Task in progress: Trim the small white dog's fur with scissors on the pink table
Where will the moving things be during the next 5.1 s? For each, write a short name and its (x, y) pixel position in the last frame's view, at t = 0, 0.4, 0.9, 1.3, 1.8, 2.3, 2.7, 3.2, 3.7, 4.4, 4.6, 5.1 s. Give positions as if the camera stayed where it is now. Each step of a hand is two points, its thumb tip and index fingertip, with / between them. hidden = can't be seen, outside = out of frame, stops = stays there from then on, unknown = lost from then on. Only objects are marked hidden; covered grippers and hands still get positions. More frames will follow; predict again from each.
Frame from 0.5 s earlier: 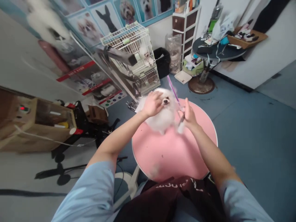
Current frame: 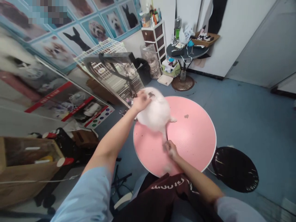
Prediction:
grooming scissors: (166, 138) (166, 138) (164, 135) (173, 143) (161, 133) (166, 131) (165, 134) (165, 127) (169, 129) (168, 120) (170, 123) (169, 125)
purple grooming comb: (166, 133) (165, 133) (162, 128) (171, 136) (171, 149) stops
left hand: (150, 100)/(147, 101) (152, 99)/(149, 101) (153, 100)/(150, 102) (152, 97)/(149, 100) (152, 98)/(149, 100) (154, 98)/(153, 99) (156, 99)/(154, 100) (156, 96)/(153, 99) (154, 98)/(151, 101) (155, 100)/(155, 101) stops
right hand: (163, 139)/(164, 142) (155, 132)/(156, 135) (154, 131)/(155, 133) (162, 138)/(162, 139) (158, 139)/(161, 134) (165, 135)/(165, 133) (162, 137)/(163, 133) (161, 136)/(164, 132) (164, 137)/(167, 132) (168, 131)/(169, 127) stops

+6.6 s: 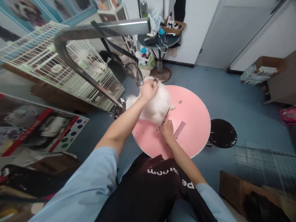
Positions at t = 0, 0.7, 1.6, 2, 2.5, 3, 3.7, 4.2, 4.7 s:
small white dog: (156, 102) (156, 101) (155, 101) (156, 101) (155, 101) (155, 98) (153, 97) (152, 96) (152, 94)
grooming scissors: (165, 118) (162, 128) (164, 121) (165, 117) (164, 120) (161, 115) (158, 117) (158, 118) (155, 118)
left hand: (155, 85)/(154, 87) (154, 87)/(152, 89) (153, 86)/(151, 89) (156, 88)/(154, 90) (153, 87)/(152, 90) (154, 85)/(152, 88) (148, 79)/(145, 82) (147, 79)/(142, 80) (143, 80)/(140, 80)
right hand: (162, 126)/(163, 122) (158, 134)/(160, 131) (162, 125)/(162, 121) (162, 124)/(164, 120) (162, 123)/(163, 120) (160, 122)/(161, 118) (155, 121)/(156, 115) (155, 120)/(155, 111) (153, 121)/(151, 116)

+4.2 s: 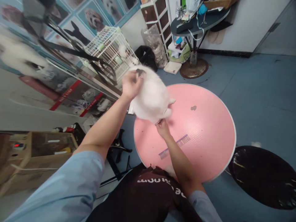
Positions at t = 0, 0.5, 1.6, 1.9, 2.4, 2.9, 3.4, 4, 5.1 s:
small white dog: (151, 97) (151, 94) (149, 93) (149, 93) (149, 92) (150, 92) (152, 93) (152, 92) (154, 89)
grooming scissors: (160, 121) (157, 120) (161, 119) (162, 117) (164, 115) (159, 117) (153, 120) (148, 121) (160, 116)
left hand: (144, 76)/(141, 77) (139, 77)/(138, 77) (137, 79)/(134, 82) unknown
right hand: (155, 123)/(159, 113) (153, 123)/(154, 117) (156, 122)/(159, 110) unknown

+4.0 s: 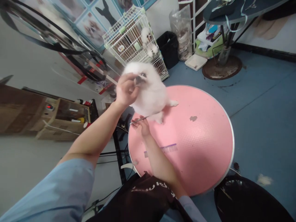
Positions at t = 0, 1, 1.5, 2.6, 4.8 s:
grooming scissors: (141, 120) (156, 117) (160, 115) hidden (175, 106)
purple grooming comb: (160, 150) (160, 150) (160, 150) (160, 150) (165, 105)
left hand: (141, 87)/(137, 85) (145, 87)/(143, 84) (147, 83)/(144, 80) (144, 78)/(141, 83) (143, 91)/(145, 96)
right hand: (137, 120)/(142, 119) (151, 123)/(155, 115) (158, 118)/(161, 107) unknown

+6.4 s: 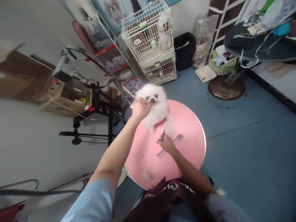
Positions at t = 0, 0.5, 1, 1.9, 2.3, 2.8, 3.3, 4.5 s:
grooming scissors: (163, 133) (162, 125) (162, 122) (161, 126) (162, 121) (164, 124) (167, 122) (165, 119)
right hand: (157, 141)/(159, 138) (160, 129)/(158, 124) (161, 129)/(161, 122) (159, 130)/(160, 125) (160, 131)/(162, 126) (163, 129)/(163, 125) (167, 125)/(165, 121) (165, 126)/(165, 122)

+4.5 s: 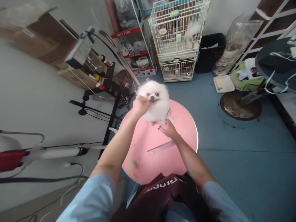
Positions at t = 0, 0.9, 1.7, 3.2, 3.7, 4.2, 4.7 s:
grooming scissors: (165, 120) (160, 126) (154, 119) (153, 126) (162, 126) (170, 140) outside
left hand: (147, 102)/(144, 106) (154, 101)/(153, 104) (158, 103)/(157, 100) (155, 101)/(154, 102) (153, 102)/(153, 104) (156, 141)/(152, 143) unknown
right hand: (162, 127)/(163, 123) (158, 129)/(159, 126) (151, 127)/(153, 125) (153, 127)/(156, 123) (158, 128)/(160, 124) (163, 149)/(170, 145) outside

